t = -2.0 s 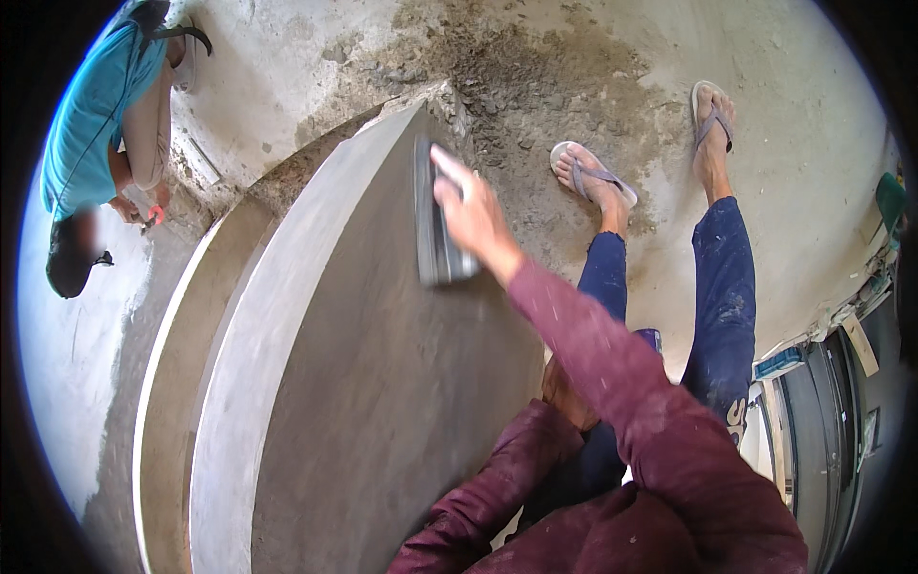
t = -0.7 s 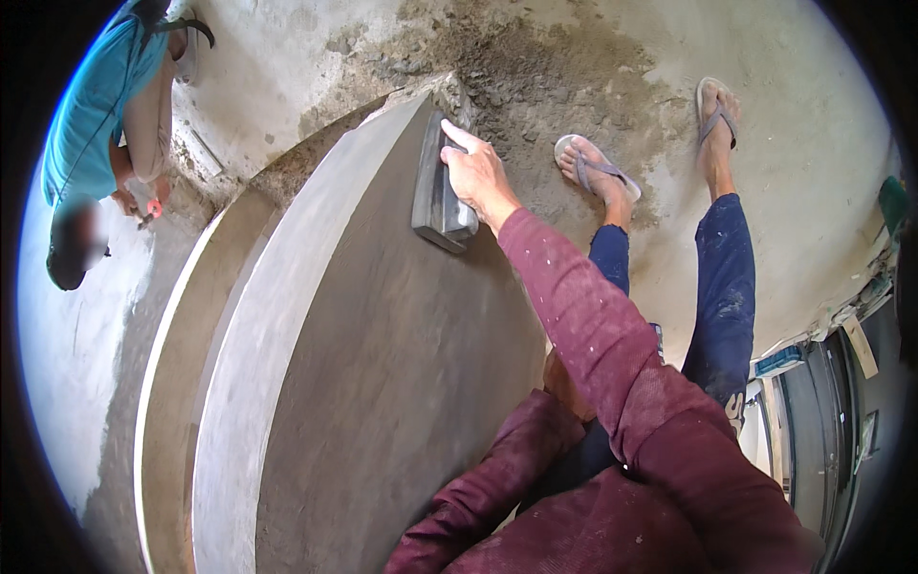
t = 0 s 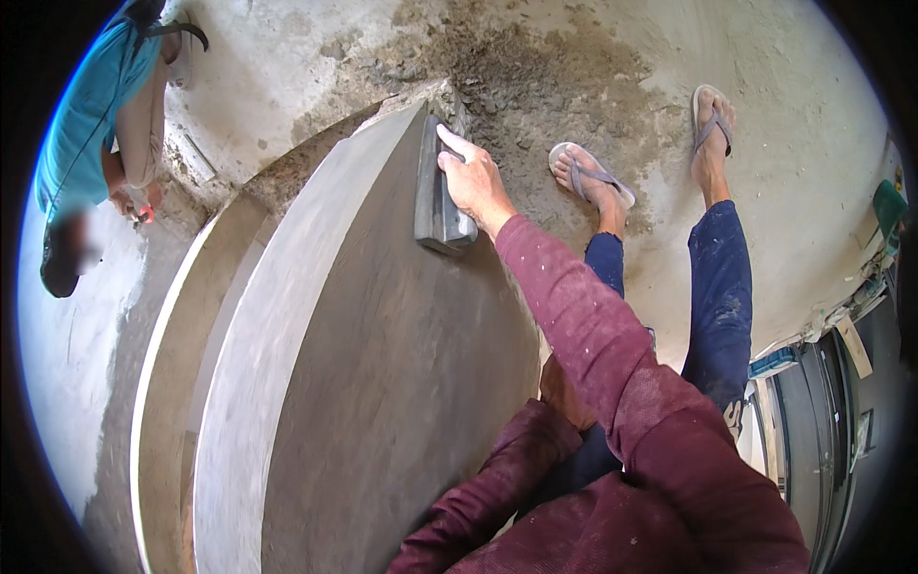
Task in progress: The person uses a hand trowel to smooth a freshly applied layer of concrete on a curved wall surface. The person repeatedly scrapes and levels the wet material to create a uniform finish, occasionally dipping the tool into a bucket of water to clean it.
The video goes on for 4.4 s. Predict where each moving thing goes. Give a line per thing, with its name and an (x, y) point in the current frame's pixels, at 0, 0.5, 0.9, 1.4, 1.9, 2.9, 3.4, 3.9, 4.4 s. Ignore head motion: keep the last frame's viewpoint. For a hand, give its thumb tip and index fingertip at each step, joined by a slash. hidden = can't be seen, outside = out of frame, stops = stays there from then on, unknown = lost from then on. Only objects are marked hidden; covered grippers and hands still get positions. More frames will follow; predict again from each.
gray rectangular hand trowel: (440, 189) (426, 241) (411, 310) (413, 294) (439, 304) (427, 249) (452, 180) (455, 194) (495, 148)
right hand: (441, 162)/(440, 134) (429, 213)/(423, 177) (418, 297)/(396, 251) (414, 271)/(395, 231) (436, 290)/(420, 252) (431, 218)/(419, 177) (455, 156)/(449, 130) (463, 167)/(456, 138) (490, 129)/(497, 93)

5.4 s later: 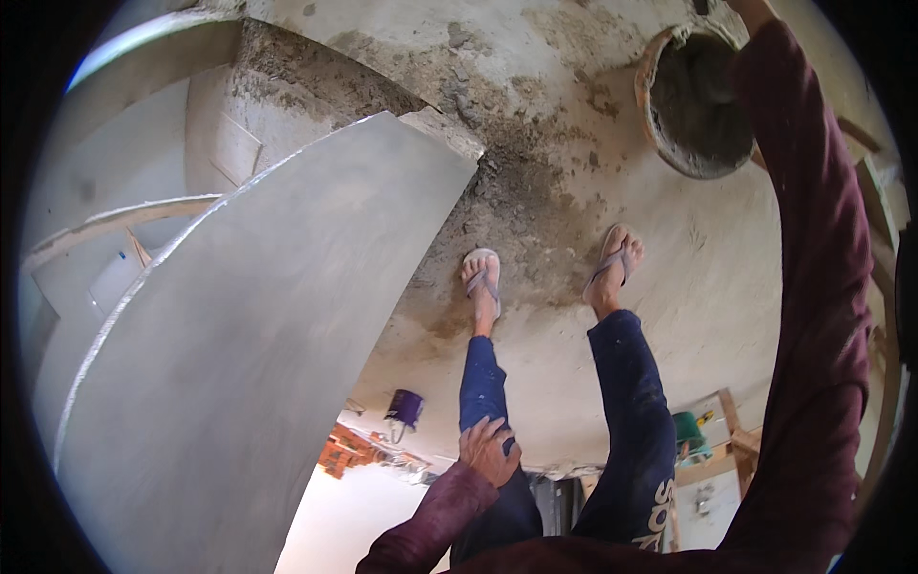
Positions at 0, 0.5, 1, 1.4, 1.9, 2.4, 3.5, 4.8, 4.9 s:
gray rectangular hand trowel: (713, 75) (551, 227) (408, 263) (424, 267) (418, 246) (429, 213) (441, 216) (425, 250) (402, 274)
left hand: (516, 446)/(512, 432) (446, 442)/(446, 418) (403, 442)/(413, 421) (393, 399)/(415, 401) (444, 435)/(450, 416) (448, 438)/(450, 419) (458, 433)/(461, 411) (441, 435)/(447, 410) (428, 435)/(438, 413)
right hand: outside (561, 237)/(588, 216) (414, 275)/(443, 244) (440, 271)/(463, 247) (438, 245)/(458, 218) (455, 213)/(470, 193) (467, 211)/(479, 195) (447, 244)/(464, 221) (421, 271)/(447, 239)

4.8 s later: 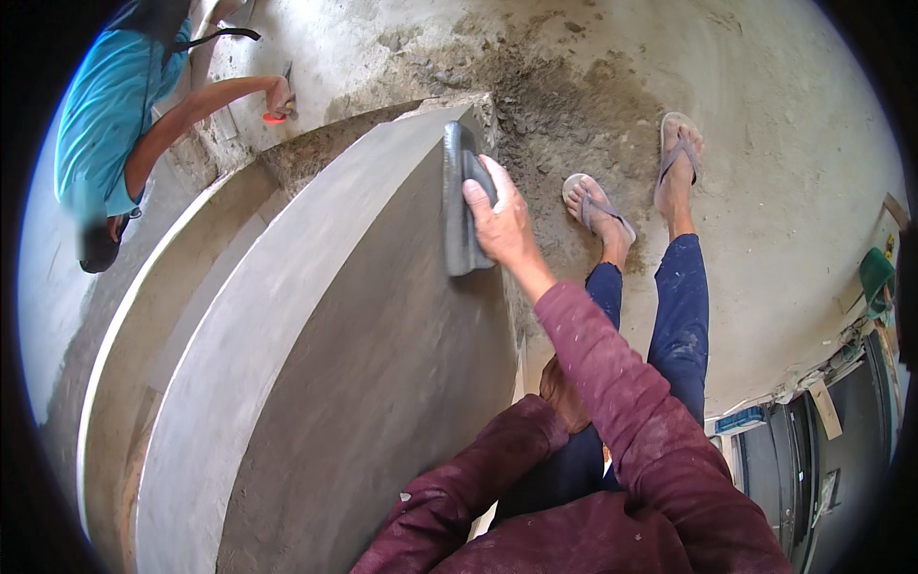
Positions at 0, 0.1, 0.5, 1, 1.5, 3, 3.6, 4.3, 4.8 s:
gray rectangular hand trowel: (463, 201) (442, 229) (465, 223) (390, 290) (374, 306) (485, 230) (432, 329) (430, 326) (455, 253)
left hand: (613, 390)/(612, 359) (604, 397)/(607, 367) (608, 390)/(604, 358) (601, 394)/(606, 367) (600, 395)/(601, 370) (599, 398)/(605, 368) (596, 395)/(595, 371) (594, 394)/(598, 368) (589, 404)/(593, 387)
right hand: (470, 181)/(486, 156) (447, 214)/(467, 177) (477, 212)/(492, 180) (411, 322)/(399, 275) (405, 337)/(384, 304) (489, 218)/(496, 189) (448, 313)/(451, 268) (447, 301)/(450, 253) (461, 253)/(467, 216)

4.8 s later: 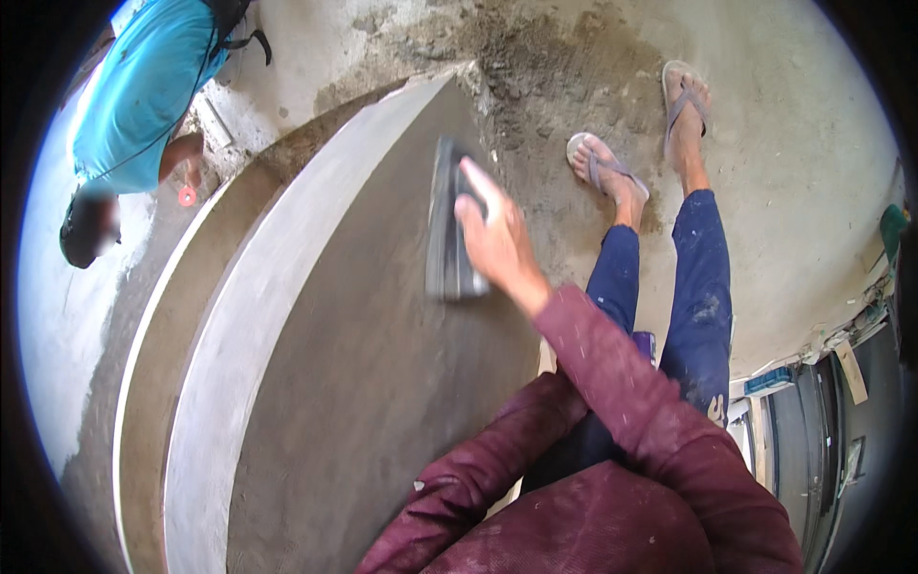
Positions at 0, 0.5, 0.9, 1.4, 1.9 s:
gray rectangular hand trowel: (453, 222) (426, 286) (446, 195) (470, 218) (449, 198)
left hand: (614, 373)/(617, 354) (619, 361)/(618, 340) (629, 358)/(625, 324) (625, 357)/(623, 329) (637, 351)/(630, 318)
right hand: (459, 222)/(462, 182) (440, 275)/(435, 224) (451, 189)/(454, 148) (474, 192)/(478, 162) (464, 171)/(466, 140)

